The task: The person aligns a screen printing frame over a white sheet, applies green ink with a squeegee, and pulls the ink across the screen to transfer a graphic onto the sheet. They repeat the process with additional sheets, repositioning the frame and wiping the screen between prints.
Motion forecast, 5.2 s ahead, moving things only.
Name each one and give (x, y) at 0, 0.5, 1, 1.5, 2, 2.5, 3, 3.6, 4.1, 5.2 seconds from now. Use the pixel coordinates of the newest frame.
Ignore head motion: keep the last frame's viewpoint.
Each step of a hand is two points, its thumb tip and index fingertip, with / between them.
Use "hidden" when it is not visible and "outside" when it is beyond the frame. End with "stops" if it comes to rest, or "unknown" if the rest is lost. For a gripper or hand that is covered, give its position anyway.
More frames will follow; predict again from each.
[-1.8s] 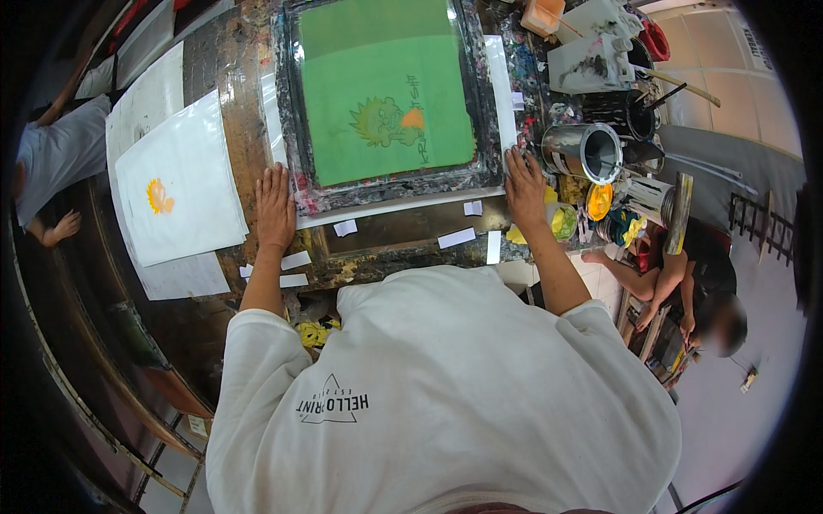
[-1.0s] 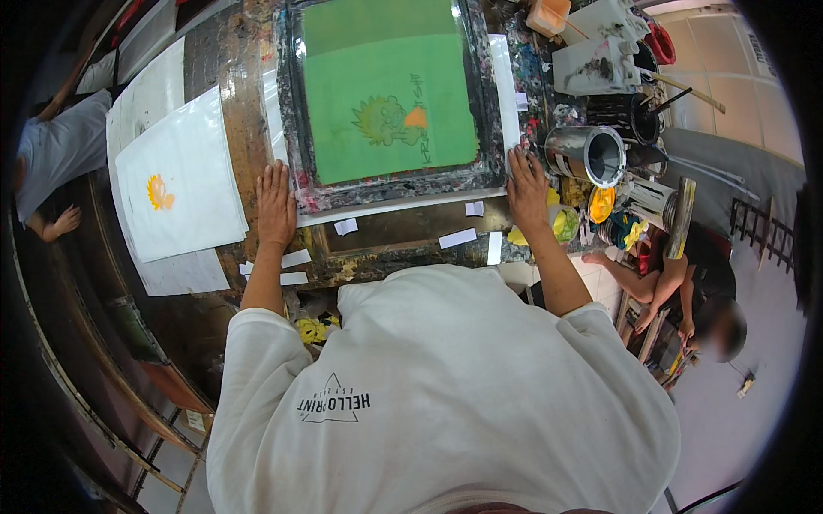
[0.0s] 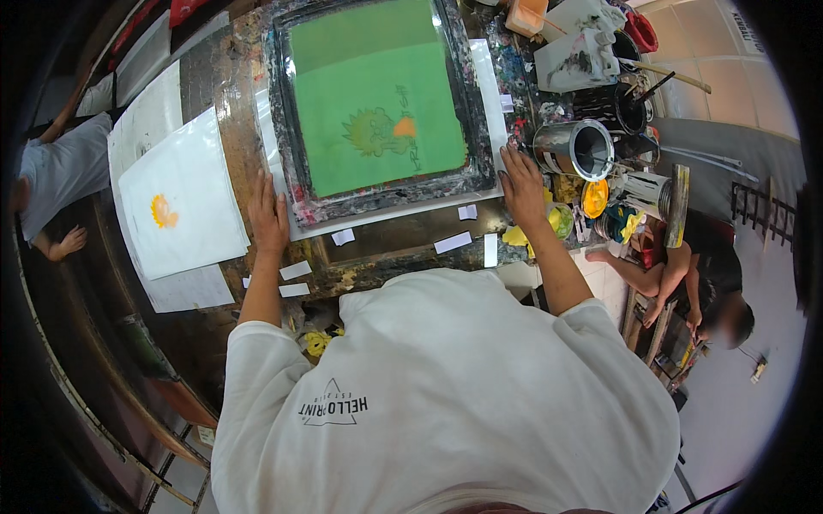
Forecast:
left hand: (280, 197)/(269, 171) (280, 184)/(275, 154) (280, 186)/(274, 156) unknown

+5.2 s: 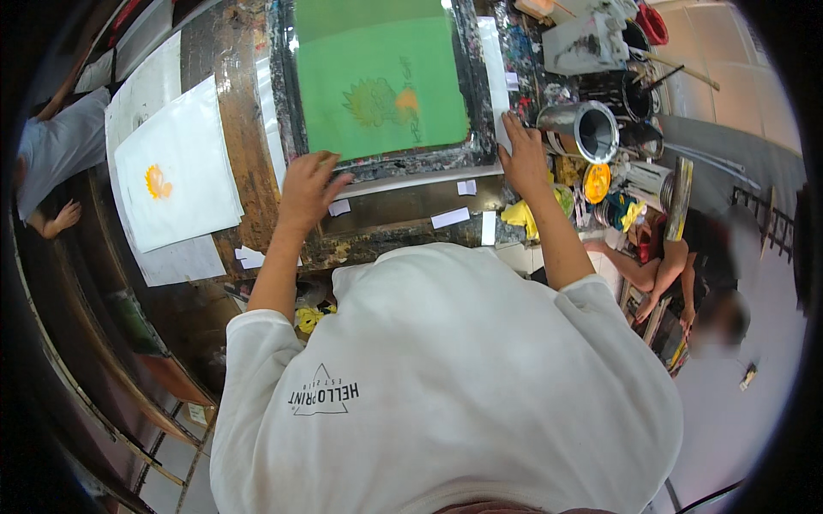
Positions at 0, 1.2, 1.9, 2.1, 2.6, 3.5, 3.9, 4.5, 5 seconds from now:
left hand: (340, 174)/(331, 149) (439, 226)/(440, 186) stops
right hand: (502, 149)/(505, 115) (471, 189)/(473, 191) (462, 187)/(464, 193) stops

